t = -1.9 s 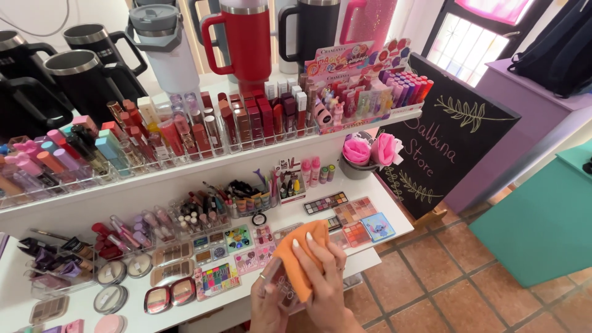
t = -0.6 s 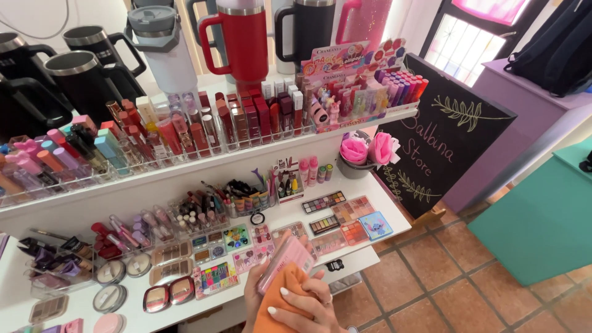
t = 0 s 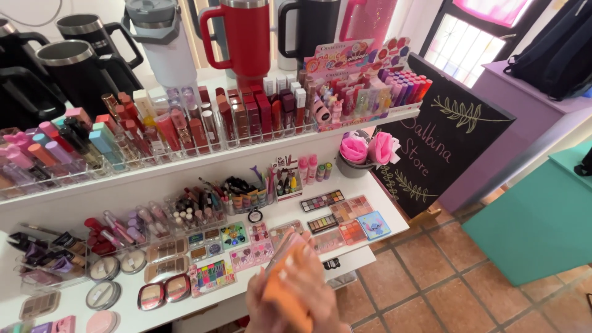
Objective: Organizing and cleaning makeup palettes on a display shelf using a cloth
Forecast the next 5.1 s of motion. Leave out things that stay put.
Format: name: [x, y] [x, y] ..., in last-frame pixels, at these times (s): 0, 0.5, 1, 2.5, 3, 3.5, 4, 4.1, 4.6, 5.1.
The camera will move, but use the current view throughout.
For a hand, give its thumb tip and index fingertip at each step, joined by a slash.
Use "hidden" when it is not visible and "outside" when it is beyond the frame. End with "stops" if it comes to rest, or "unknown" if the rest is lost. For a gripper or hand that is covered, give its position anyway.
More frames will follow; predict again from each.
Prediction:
orange cloth: [286, 291] [295, 265] [294, 266] [289, 302] [296, 298] [306, 290] [332, 248] [328, 258] [317, 281] [321, 274]
pink 'be the one' palette: [285, 259] [282, 276] [283, 277] [299, 260] [298, 257] [297, 258] [305, 270] [303, 276] [301, 281] [300, 287]
left hand: [266, 278]/[296, 250] [262, 267]/[291, 251] [264, 266]/[297, 241] [282, 266]/[303, 259] [281, 262]/[294, 236] [283, 263]/[298, 235] [315, 281]/[311, 253] [307, 274]/[309, 251] [306, 276]/[306, 252] [299, 282]/[305, 252]
right hand: [265, 274]/[284, 270] [294, 268]/[293, 252] [300, 267]/[291, 253] [300, 313]/[284, 307] [311, 295]/[308, 274] [309, 291]/[304, 274] [326, 255]/[320, 243] [320, 263]/[316, 252] [316, 285]/[314, 269] [323, 280]/[318, 263]

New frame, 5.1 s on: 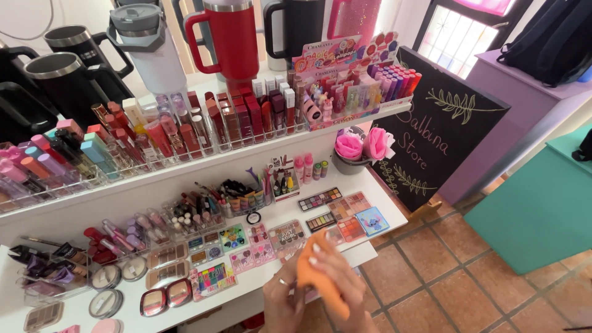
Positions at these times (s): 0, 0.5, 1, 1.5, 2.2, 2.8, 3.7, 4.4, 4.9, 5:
orange cloth: [319, 275] [331, 267] [314, 285] [326, 262] [298, 294] [311, 270] [341, 242] [288, 296] [299, 285] [316, 262]
pink 'be the one' palette: [300, 290] [294, 264] [288, 269] [295, 282] [293, 286] [291, 290] [307, 275] [298, 251] [288, 277] [286, 283]
left hand: [299, 284]/[303, 254] [305, 267]/[294, 248] [308, 276]/[301, 276] [303, 282]/[288, 286] [298, 275]/[301, 254] [289, 284]/[299, 257] [320, 278]/[318, 270] [286, 262]/[308, 254] [294, 271]/[299, 252] [298, 272]/[295, 257]
right hand: [321, 281]/[315, 264] [334, 261]/[331, 252] [318, 291]/[313, 271] [323, 272]/[321, 255] [304, 306]/[295, 284] [303, 286]/[306, 263] [333, 246]/[328, 237] [297, 294]/[297, 283] [322, 270]/[306, 262] [305, 275]/[313, 262]

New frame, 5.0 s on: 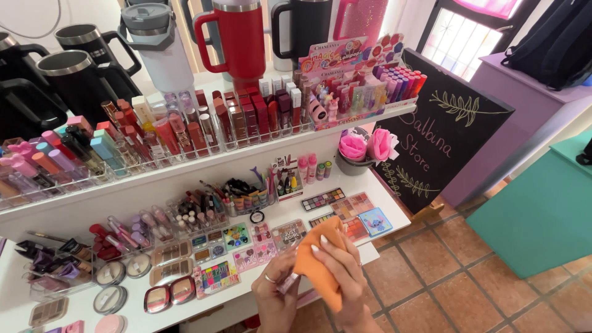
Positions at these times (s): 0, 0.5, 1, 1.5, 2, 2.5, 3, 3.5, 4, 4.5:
orange cloth: [319, 262] [343, 247] [297, 283] [305, 279] [325, 266] [327, 256] [344, 246] [329, 244] [317, 283] [321, 274]
pink 'be the one' palette: [290, 281] [300, 267] [297, 271] [295, 275] [292, 280] [285, 263] [297, 258] [310, 275] [316, 250] [310, 250]
left hand: [302, 271]/[299, 256] [306, 272]/[301, 261] [298, 278]/[302, 255] [301, 271]/[299, 252] [300, 277]/[299, 255] [308, 265]/[302, 245] [294, 254]/[292, 241] [303, 241]/[315, 249] [304, 231]/[317, 246] [297, 239]/[306, 243]
right hand: [308, 275]/[316, 261] [332, 254]/[329, 235] [286, 289]/[288, 278] [293, 287]/[297, 271] [313, 277]/[315, 256] [313, 261]/[319, 243] [331, 253]/[332, 235] [324, 267]/[318, 246] [324, 287]/[308, 272] [319, 292]/[310, 268]

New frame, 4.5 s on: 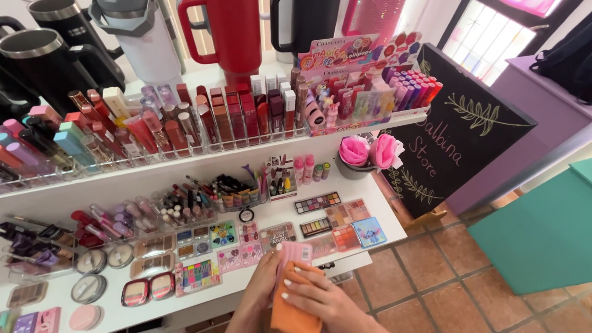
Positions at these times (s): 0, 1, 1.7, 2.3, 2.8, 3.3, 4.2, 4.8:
orange cloth: [297, 301] [338, 237] stops
pink 'be the one' palette: [294, 262] [295, 244] [286, 239] [281, 218] [278, 217] [275, 214] stops
left hand: [282, 249]/[291, 253] [291, 255]/[287, 249] [280, 245]/[274, 239] [268, 222]/[263, 218] [263, 228]/[261, 219] [263, 228]/[261, 217] [275, 244]/[271, 227] [288, 271]/[274, 245]
right hand: [293, 319]/[285, 292] [332, 244]/[334, 229] [306, 255]/[305, 225] [294, 226]/[297, 213] [291, 226]/[292, 211] [291, 223]/[289, 214] [291, 246]/[285, 238] [294, 293]/[289, 268]

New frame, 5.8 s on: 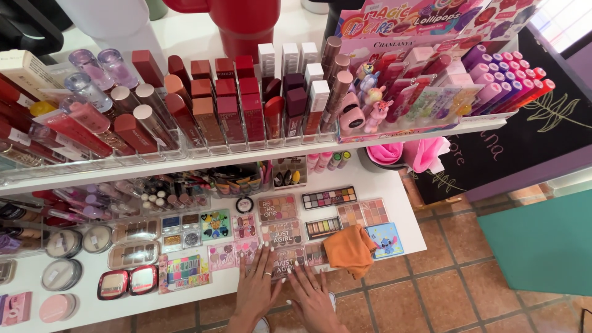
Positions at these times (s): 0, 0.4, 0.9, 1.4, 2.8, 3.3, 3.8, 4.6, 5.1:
orange cloth: [350, 250] [350, 250] [348, 244] [378, 242] [401, 279] [402, 283] [405, 286] [380, 237] [383, 234]
left hand: [284, 278]/[275, 250] [284, 277]/[275, 250] [305, 269]/[297, 242] [326, 258]/[326, 232] [326, 259]/[324, 237] [326, 255]/[325, 234] [326, 251]/[326, 229] [294, 242]/[287, 216] [293, 243]/[286, 220]
right hand: [289, 298]/[288, 272] [289, 298]/[288, 271] [321, 272]/[332, 243] [376, 254]/[376, 237] [406, 280]/[407, 275] [407, 285]/[407, 279] [408, 288]/[405, 284] [354, 256]/[355, 225] [321, 256]/[319, 236]

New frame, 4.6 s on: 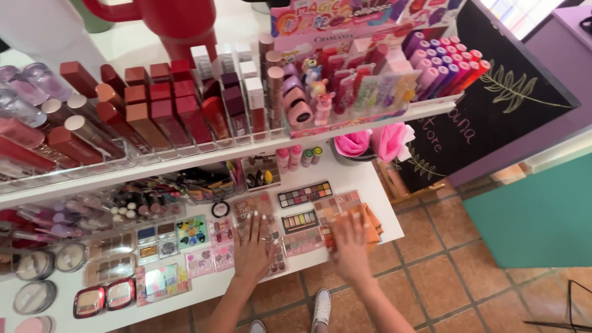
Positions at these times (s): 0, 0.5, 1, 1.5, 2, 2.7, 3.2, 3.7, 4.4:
orange cloth: [355, 228] [358, 225] [358, 225] [358, 225] [358, 225] [358, 225] [358, 225] [356, 224] outside
left hand: [275, 242]/[265, 217] [274, 243]/[266, 220] [277, 246]/[269, 223] [277, 246]/[269, 224] [277, 246]/[269, 223] [301, 246]/[299, 222] [300, 246]/[299, 223] [307, 251]/[306, 225] outside/[277, 297]
right hand: [334, 250]/[331, 219] [303, 253]/[299, 233] [306, 245]/[298, 229] [305, 245]/[299, 199] [306, 248]/[298, 205] [313, 276]/[318, 249] [321, 279]/[323, 251] [350, 248]/[346, 229] outside/[274, 330]

